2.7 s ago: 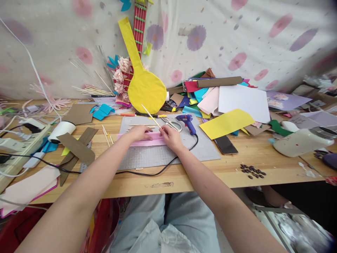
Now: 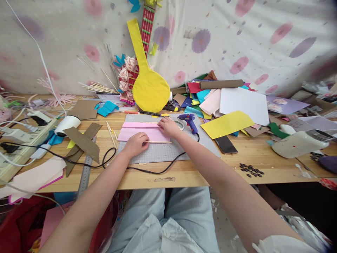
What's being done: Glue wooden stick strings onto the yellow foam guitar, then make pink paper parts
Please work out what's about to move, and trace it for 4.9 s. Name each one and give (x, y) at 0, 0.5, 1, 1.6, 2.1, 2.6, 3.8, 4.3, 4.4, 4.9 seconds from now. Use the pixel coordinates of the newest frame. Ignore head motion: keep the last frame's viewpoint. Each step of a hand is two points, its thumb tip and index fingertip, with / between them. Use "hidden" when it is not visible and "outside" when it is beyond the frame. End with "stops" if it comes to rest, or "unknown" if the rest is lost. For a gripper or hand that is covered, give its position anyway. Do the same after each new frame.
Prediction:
creased pink paper sheet: (145, 132) (140, 123) (145, 116) (143, 127) (145, 129) (144, 130) (141, 128) stops
thin wooden stick: (155, 142) (113, 106) (128, 120) (133, 123) (131, 123) (129, 124) (132, 124) stops
white-handled scissors: (178, 124) (178, 124) (178, 124) (178, 124) (171, 123) (169, 125) (165, 120) (180, 143) (178, 142) (173, 138)
left hand: (146, 142)/(149, 142) (121, 119)/(120, 120) (142, 126)/(134, 128) (138, 133)/(128, 129) (136, 133)/(132, 128) (134, 134)/(127, 128) (137, 133)/(134, 131) stops
right hand: (159, 127)/(158, 126) (159, 123)/(158, 124) (157, 127)/(157, 127) (162, 128)/(161, 128) (173, 125)/(172, 122) (172, 128)/(174, 130) (163, 124)/(167, 124) (178, 141)/(182, 148) (175, 139)/(180, 148) (171, 136)/(178, 142)

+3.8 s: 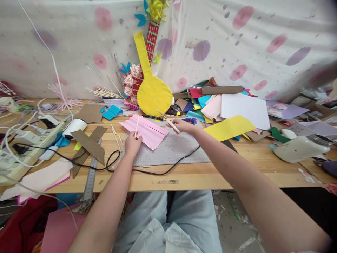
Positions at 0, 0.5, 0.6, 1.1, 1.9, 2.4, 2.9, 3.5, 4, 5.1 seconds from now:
thin wooden stick: (136, 127) (136, 128) (136, 128) (137, 127) (136, 127) (136, 127) (135, 127) (130, 105) (145, 127) (143, 125)
white-handled scissors: (170, 123) (185, 144) (184, 143) (179, 139) (169, 135) (170, 135) (159, 132) (167, 135) (171, 138) (155, 136)
left hand: (141, 136)/(138, 134) (141, 136)/(138, 134) (141, 136)/(138, 134) (141, 136)/(138, 134) (140, 136)/(138, 134) (139, 137)/(137, 133) (139, 137)/(137, 133) (133, 119)/(131, 116) (142, 135)/(142, 131) (142, 137)/(141, 129)
right hand: (167, 128)/(170, 128) (182, 144)/(185, 151) (179, 142)/(183, 151) (174, 139)/(181, 145) (167, 136)/(173, 141) (168, 136)/(173, 141) (159, 134)/(166, 139) (165, 139)/(170, 140) (166, 142)/(173, 143) (155, 137)/(164, 140)

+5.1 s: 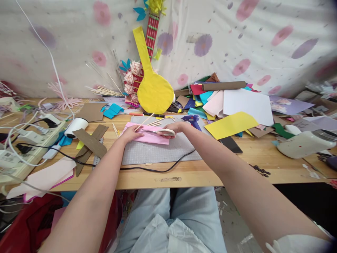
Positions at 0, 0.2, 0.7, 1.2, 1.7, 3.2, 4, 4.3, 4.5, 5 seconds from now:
thin wooden stick: (144, 122) (145, 122) (142, 121) (143, 121) (142, 122) (132, 123) (138, 125) stops
white-handled scissors: (158, 133) (158, 131) (157, 129) (157, 129) (155, 130) (152, 131) (152, 132) (151, 132) stops
left hand: (144, 135)/(143, 127) (144, 135)/(143, 127) (144, 133)/(142, 126) (143, 133)/(142, 127) (143, 134)/(142, 128) (134, 134)/(128, 127) (137, 137)/(135, 128) stops
right hand: (158, 135)/(166, 137) (157, 135)/(166, 137) (155, 131)/(165, 136) (155, 132)/(164, 136) (153, 132)/(162, 136) (151, 134)/(158, 136) (150, 135)/(160, 138) (150, 136)/(159, 136) stops

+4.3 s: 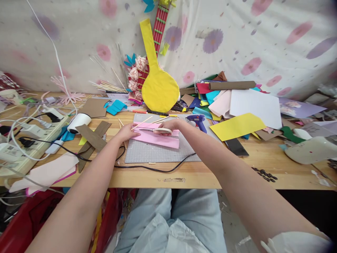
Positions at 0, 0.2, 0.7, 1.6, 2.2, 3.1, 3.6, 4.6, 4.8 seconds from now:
narrow pink paper strip: hidden hidden hidden hidden hidden (158, 123) (204, 107) (202, 115) (202, 115)
thin wooden stick: (142, 123) (142, 123) (142, 123) (142, 123) (142, 122) (141, 118) (141, 115) (157, 111) (162, 115)
white-handled scissors: (155, 130) (155, 129) (156, 128) (151, 126) (147, 126) (172, 120) (216, 108) (220, 122) (220, 122)
blue hot glue gun: (197, 121) (197, 121) (197, 121) (197, 121) (197, 121) hidden hidden (199, 120) (207, 117)
left hand: (140, 135)/(139, 126) (141, 135)/(139, 126) (140, 135)/(139, 126) (140, 134)/(140, 126) (140, 134)/(141, 126) (138, 124)/(132, 119) (134, 121)/(134, 122) (153, 121)/(153, 121) (163, 123)/(162, 123)
right hand: (154, 135)/(163, 135) (153, 135)/(162, 135) (152, 133)/(161, 134) (146, 131)/(155, 134) (144, 135)/(151, 135) (169, 125)/(172, 120) (210, 113)/(214, 111) (196, 123)/(199, 123) (200, 120)/(201, 120)

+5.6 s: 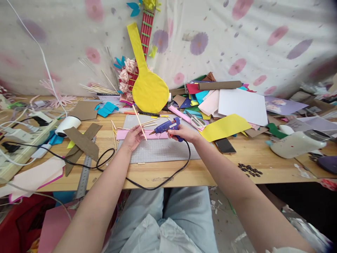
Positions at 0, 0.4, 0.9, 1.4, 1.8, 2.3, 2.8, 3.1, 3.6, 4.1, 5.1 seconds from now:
thin wooden stick: (140, 122) (137, 123) (144, 126) (144, 123) (146, 123) (146, 124) (146, 125) (147, 126) (148, 127) (147, 130) (148, 132)
blue hot glue gun: (167, 127) (165, 127) (172, 121) (171, 128) (165, 130) (163, 131) (164, 130) (164, 129) (165, 128) (165, 128) (168, 125)
left hand: (142, 127)/(142, 126) (141, 126)/(140, 126) (146, 129)/(146, 128) (145, 126)/(146, 126) (148, 126)/(148, 125) (147, 127)/(148, 126) (148, 127)/(149, 127) (148, 128)/(149, 128) (148, 130)/(148, 130) (147, 133)/(149, 133) (147, 134)/(150, 134)
right hand: (168, 132)/(170, 137) (165, 132)/(168, 136) (171, 124)/(171, 129) (171, 131)/(172, 136) (164, 134)/(168, 138) (162, 136)/(166, 140) (162, 135)/(167, 139) (162, 133)/(168, 138) (163, 131)/(170, 137) (164, 131)/(169, 136) (166, 129)/(167, 130)

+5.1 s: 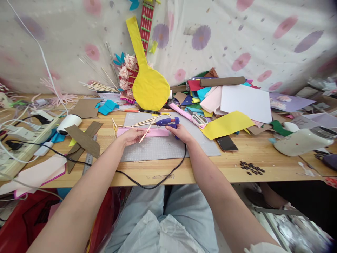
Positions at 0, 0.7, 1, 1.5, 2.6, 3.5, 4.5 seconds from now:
thin wooden stick: (148, 130) (147, 132) (148, 132) (149, 132) (150, 133) (149, 134) (149, 118)
blue hot glue gun: (168, 123) (172, 121) (173, 120) (174, 119) (176, 120) (176, 120) (186, 120)
left hand: (148, 132)/(150, 132) (149, 133)/(150, 134) (148, 134)/(150, 134) (149, 134)/(150, 135) (150, 135)/(150, 137) (150, 136)/(151, 137) (154, 123)/(153, 123)
right hand: (167, 126)/(168, 128) (170, 124)/(171, 125) (171, 123)/(172, 125) (172, 122)/(172, 123) (173, 122)/(176, 127) (172, 123)/(175, 127) (162, 123)/(161, 128)

